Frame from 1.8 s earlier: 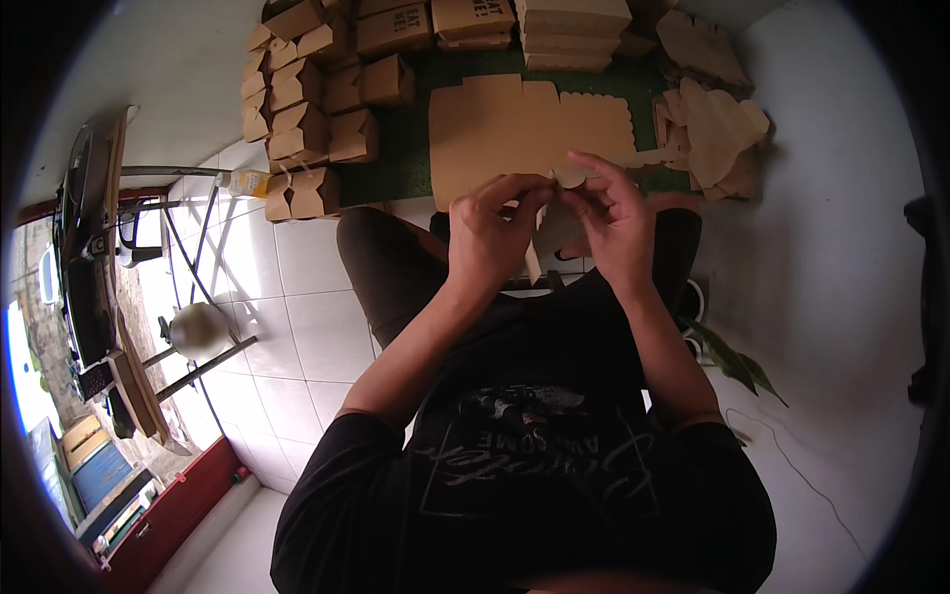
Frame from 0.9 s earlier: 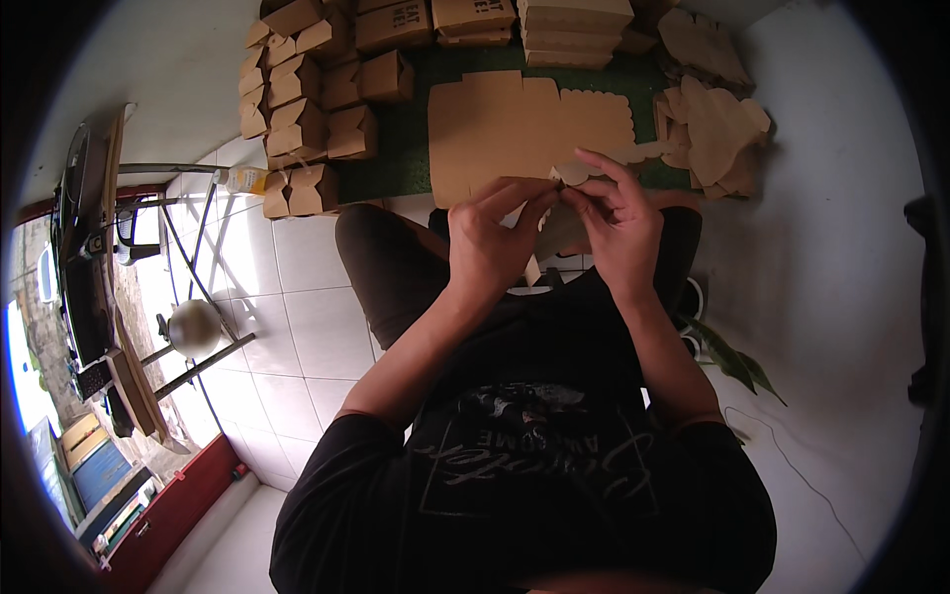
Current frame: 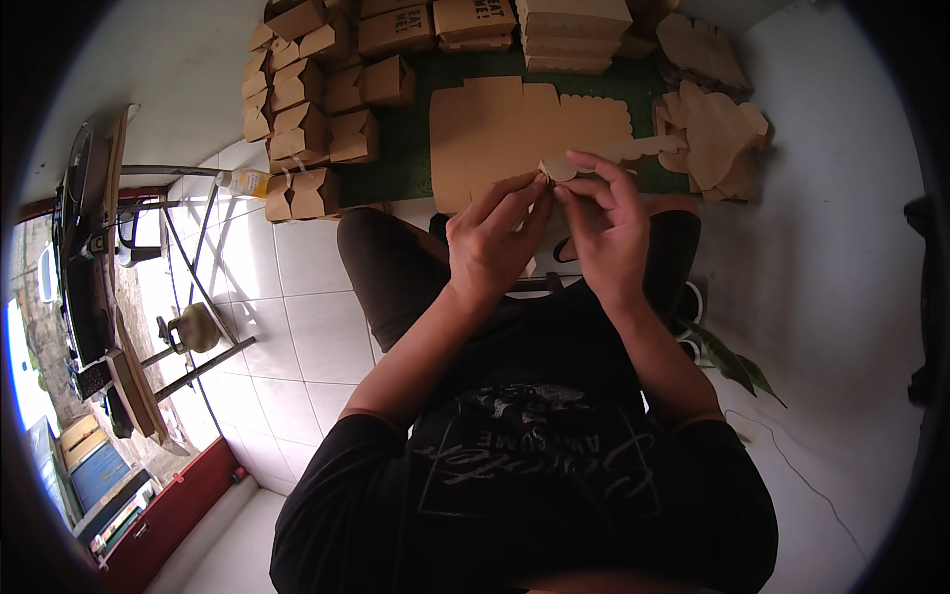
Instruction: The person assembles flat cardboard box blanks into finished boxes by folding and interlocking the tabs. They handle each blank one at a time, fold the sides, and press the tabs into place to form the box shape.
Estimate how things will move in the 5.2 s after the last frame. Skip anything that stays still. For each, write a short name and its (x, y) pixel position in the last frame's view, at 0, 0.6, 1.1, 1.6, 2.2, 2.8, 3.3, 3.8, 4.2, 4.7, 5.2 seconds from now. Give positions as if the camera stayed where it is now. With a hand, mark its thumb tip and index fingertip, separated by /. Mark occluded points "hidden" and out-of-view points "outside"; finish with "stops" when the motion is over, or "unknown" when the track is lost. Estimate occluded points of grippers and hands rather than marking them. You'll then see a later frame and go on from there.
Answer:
brown cardboard box blank with scalloped edges: (555, 217) (553, 220) (552, 225) (550, 225) (550, 224) (552, 223) (569, 208) (571, 205) (572, 205) (569, 201) (555, 182)
left hand: (545, 197)/(543, 177) (541, 199)/(543, 176) (535, 192)/(535, 178) (532, 188)/(532, 173) (534, 188)/(538, 171) (534, 169)/(534, 156) (543, 159)/(542, 145) (539, 148)/(540, 133) (546, 147)/(547, 129) (538, 144)/(538, 132) (508, 117)/(500, 95)
right hand: (560, 192)/(572, 155) (555, 189)/(578, 146) (552, 191)/(570, 153) (551, 180)/(566, 144) (560, 182)/(547, 150) (575, 186)/(560, 151) (587, 145)/(571, 129) (585, 138)/(565, 116) (581, 135)/(567, 119) (585, 137)/(554, 104) (614, 128)/(610, 110)

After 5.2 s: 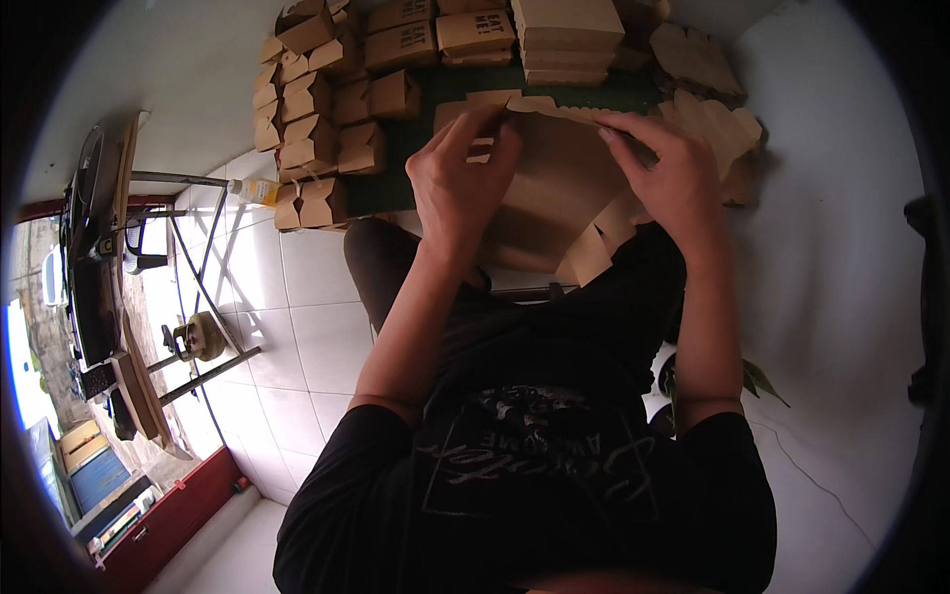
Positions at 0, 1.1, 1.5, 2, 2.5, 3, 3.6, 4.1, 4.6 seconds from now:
brown cardboard box blank with scalloped edges: (552, 187) (543, 166) (541, 169) (526, 187) (531, 190) (534, 194) stops
left hand: (507, 126)/(499, 106) (453, 121)/(447, 112) (454, 128)/(430, 111) (575, 148)/(548, 153) (546, 143)/(533, 141) (536, 144)/(525, 140) (536, 153)/(525, 146) (528, 152)/(522, 150) (528, 156)/(524, 152)
right hand: (607, 134)/(603, 117) (608, 141)/(612, 121) (602, 136)/(606, 131) (571, 157)/(576, 151) (567, 158)/(565, 138) (567, 154)/(563, 136) (561, 153)/(565, 139) (554, 159)/(559, 146) (555, 156)/(556, 149)

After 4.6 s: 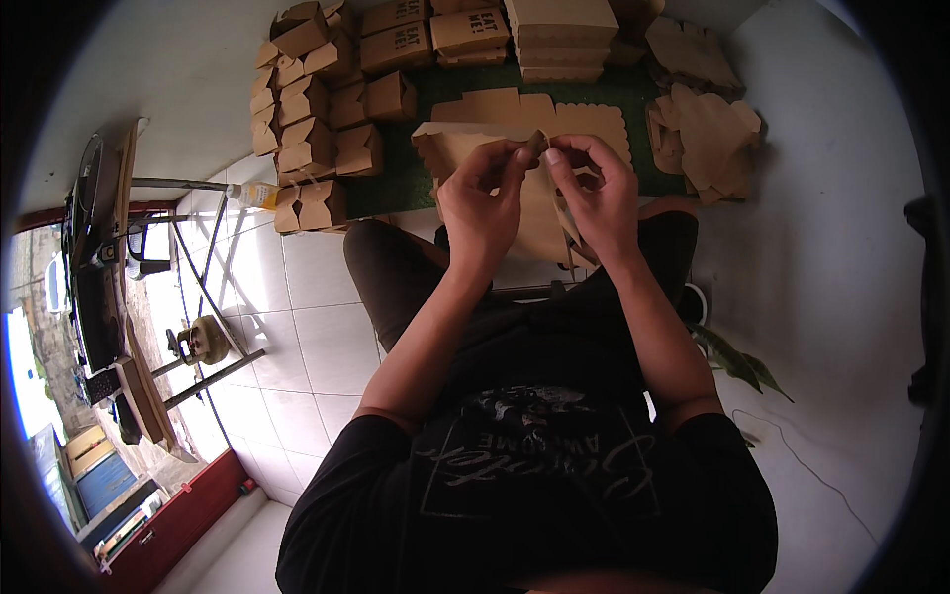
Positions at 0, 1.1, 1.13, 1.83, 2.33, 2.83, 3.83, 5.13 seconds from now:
left hand: (523, 154)/(519, 150) (523, 163)/(516, 158) (523, 163)/(516, 158) (523, 162)/(514, 157) (522, 163)/(514, 158) (529, 165)/(517, 161) (527, 168)/(516, 165) (522, 175)/(527, 163)

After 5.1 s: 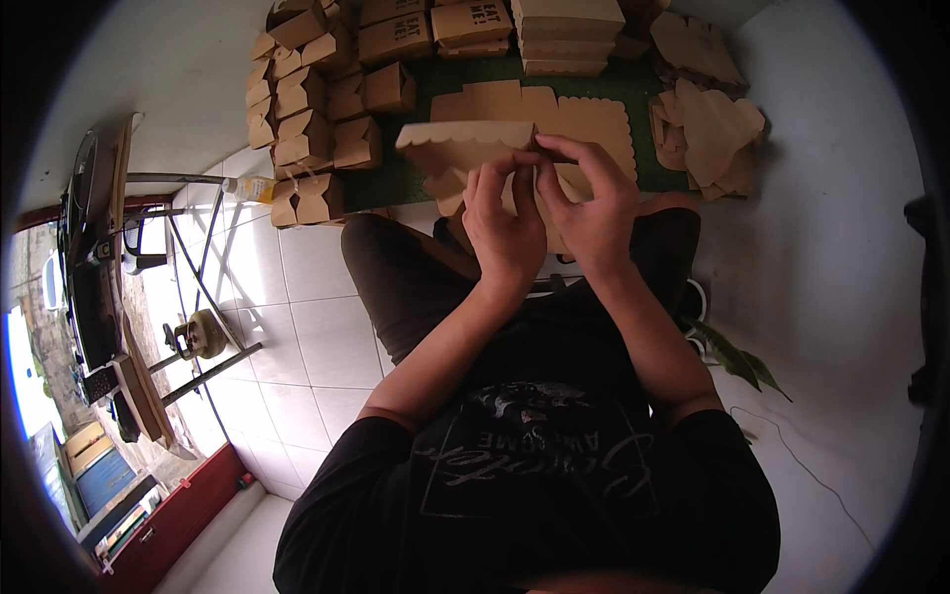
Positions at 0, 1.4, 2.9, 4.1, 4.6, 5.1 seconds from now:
brown cardboard box blank with scalloped edges: (517, 193) (512, 206) (509, 215) (511, 216) (513, 218) (517, 221)
left hand: (525, 171)/(531, 159) (517, 182)/(523, 137) (498, 161)/(511, 132) (508, 157)/(517, 132) (510, 151)/(511, 142) (519, 149)/(521, 142)

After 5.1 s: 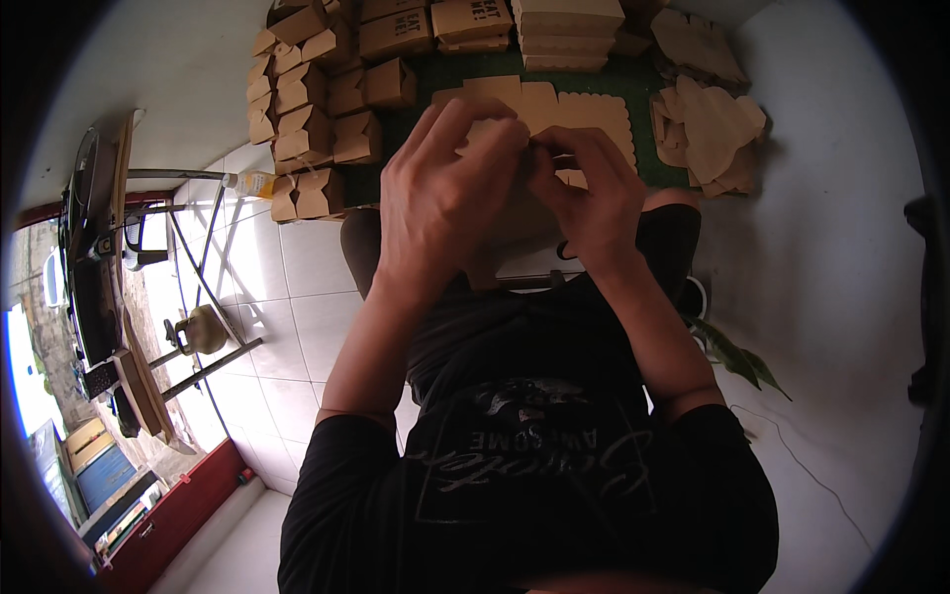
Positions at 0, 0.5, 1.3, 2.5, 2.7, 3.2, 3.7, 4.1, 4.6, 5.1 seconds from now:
brown cardboard box blank with scalloped edges: (514, 214) (503, 220) (503, 230) (501, 225) (500, 221) (498, 213) (498, 194) (499, 194) (481, 177) (488, 174)
left hand: (515, 142)/(517, 135) (533, 210)/(523, 217) (515, 204)/(504, 190) (519, 197)/(503, 180) (516, 193)/(502, 173) (513, 190)/(514, 182) (494, 170)/(493, 166) (490, 161)/(483, 160) (489, 153)/(476, 148) (499, 152)/(487, 139)
right hand: (534, 158)/(542, 141) (529, 183)/(545, 156) (533, 198)/(538, 183) (530, 196)/(536, 180) (528, 196)/(532, 178) (540, 198)/(529, 170) (546, 180)/(534, 151) (513, 157)/(509, 133) (508, 155)/(510, 132) (520, 158)/(528, 138)

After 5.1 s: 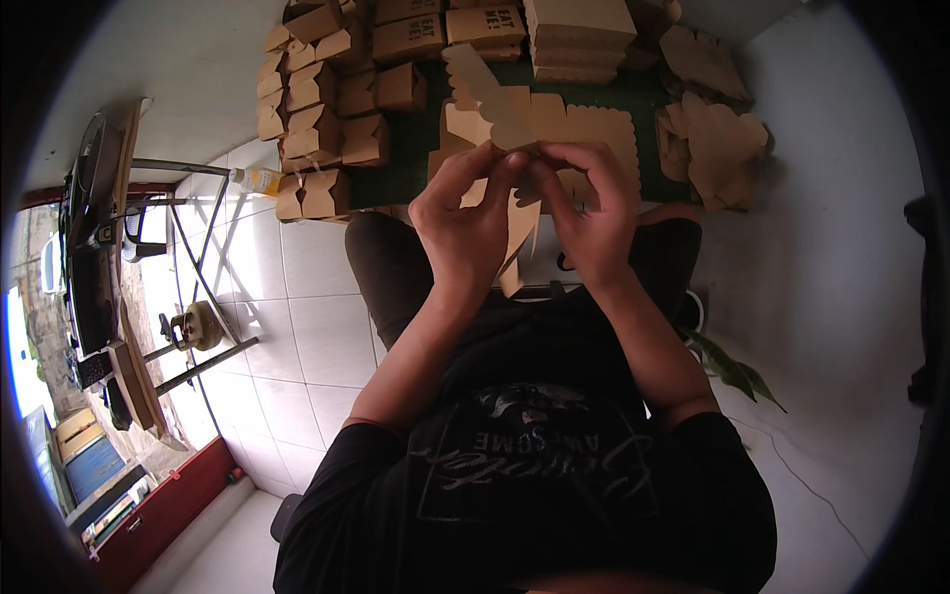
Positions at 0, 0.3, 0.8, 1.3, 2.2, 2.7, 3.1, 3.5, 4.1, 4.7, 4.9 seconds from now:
brown cardboard box blank with scalloped edges: (502, 181) (514, 179) (521, 183) (527, 181) (530, 177) (529, 161) (535, 171) (552, 162) (548, 156) (523, 172) (527, 169)
left hand: (514, 160)/(503, 146) (528, 171)/(517, 155) (530, 188)/(524, 173) (534, 191)/(530, 180) (534, 170)/(531, 164) (590, 176)/(592, 148) (476, 162)/(432, 133) (484, 181)/(471, 160) (452, 142)/(427, 111) (441, 150)/(426, 140) (448, 159)/(431, 144)
right hand: (533, 167)/(543, 147) (545, 172)/(551, 149) (553, 189)/(552, 167) (560, 189)/(560, 167) (548, 190)/(570, 133) (562, 174)/(580, 135) (595, 156)/(604, 133) (624, 153)/(631, 137) (644, 163)/(642, 150) (595, 173)/(599, 166) (594, 176)/(599, 171)

